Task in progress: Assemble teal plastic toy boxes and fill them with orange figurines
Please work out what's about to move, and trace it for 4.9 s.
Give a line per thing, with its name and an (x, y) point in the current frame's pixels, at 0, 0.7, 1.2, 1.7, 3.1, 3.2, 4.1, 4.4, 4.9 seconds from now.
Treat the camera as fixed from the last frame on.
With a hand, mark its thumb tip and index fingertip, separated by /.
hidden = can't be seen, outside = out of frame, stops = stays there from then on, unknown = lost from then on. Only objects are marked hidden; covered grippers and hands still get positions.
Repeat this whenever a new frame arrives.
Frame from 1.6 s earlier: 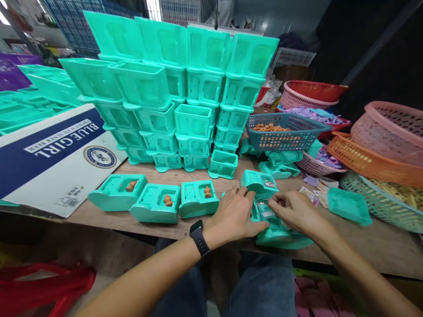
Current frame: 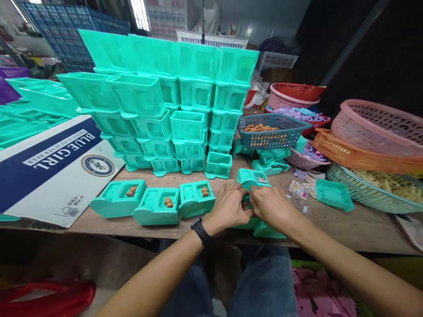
teal toy box with orange figurine: (196, 199) (196, 199) (196, 199) (204, 197) (212, 198) (212, 199) (210, 199) (200, 197) (213, 196)
teal toy box with orange figurine: (249, 214) (241, 214) (241, 210) (243, 215) stops
clear plastic cover: hidden hidden hidden hidden (217, 185) (216, 185) (206, 193) (210, 191) (215, 188)
left hand: (252, 211)/(250, 202) (244, 216)/(248, 209) (240, 221)/(245, 206) (209, 206)/(205, 181) (211, 209)/(204, 186) (210, 208)/(207, 182) (206, 208)/(203, 175) (197, 206)/(206, 194) (209, 202)/(210, 190)
right hand: (254, 198)/(252, 201) (242, 203)/(239, 197) (296, 189)/(285, 188) unknown

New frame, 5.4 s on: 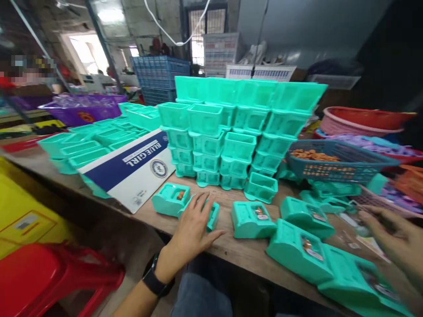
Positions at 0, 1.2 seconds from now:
teal toy box with orange figurine: (208, 214) (217, 222)
left hand: (221, 230)/(218, 197) (224, 240)/(215, 210)
right hand: (348, 209)/(348, 215) (231, 206)/(228, 209)

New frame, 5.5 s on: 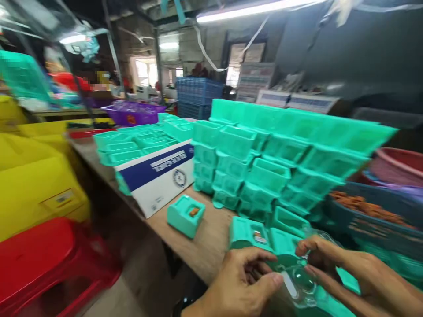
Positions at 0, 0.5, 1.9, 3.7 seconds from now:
teal toy box with orange figurine: (186, 216) (186, 216) (195, 221) (192, 223)
clear plastic cover: (299, 284) (201, 230) (208, 214) hidden
left hand: (287, 278)/(274, 264) (193, 228)/(192, 240) (197, 238)/(194, 210) (189, 220)/(193, 206)
right hand: (303, 264)/(296, 254) (199, 242)/(202, 215) (199, 220)/(203, 210) unknown

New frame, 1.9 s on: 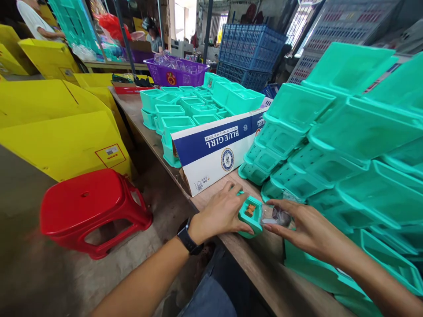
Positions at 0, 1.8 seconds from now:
left hand: (256, 239)/(251, 204) (248, 215)/(250, 198)

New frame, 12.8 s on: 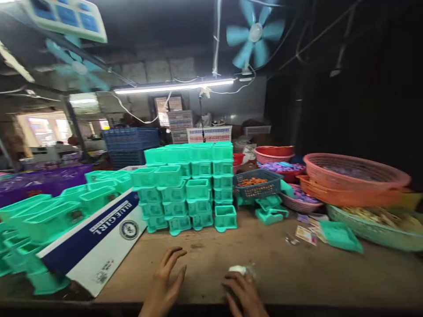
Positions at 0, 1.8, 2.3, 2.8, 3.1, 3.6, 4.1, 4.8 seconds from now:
blue basket of orange figurines: (256, 184) (254, 179) (247, 174) stops
teal plastic toy part: hidden hidden hidden (269, 217) (269, 217) (239, 270) (240, 265) (228, 266)
teal tray-shaped toy part: (341, 236) (341, 236) (341, 236) (341, 236) (341, 236) (341, 234) (322, 261) (262, 252)
right hand: (237, 292)/(227, 283) (271, 185)/(270, 181) (258, 177)/(260, 174) (282, 203)/(287, 206) (280, 218)/(280, 226) (311, 243)/(309, 247) (314, 265)/(319, 267) (264, 249)/(265, 238)

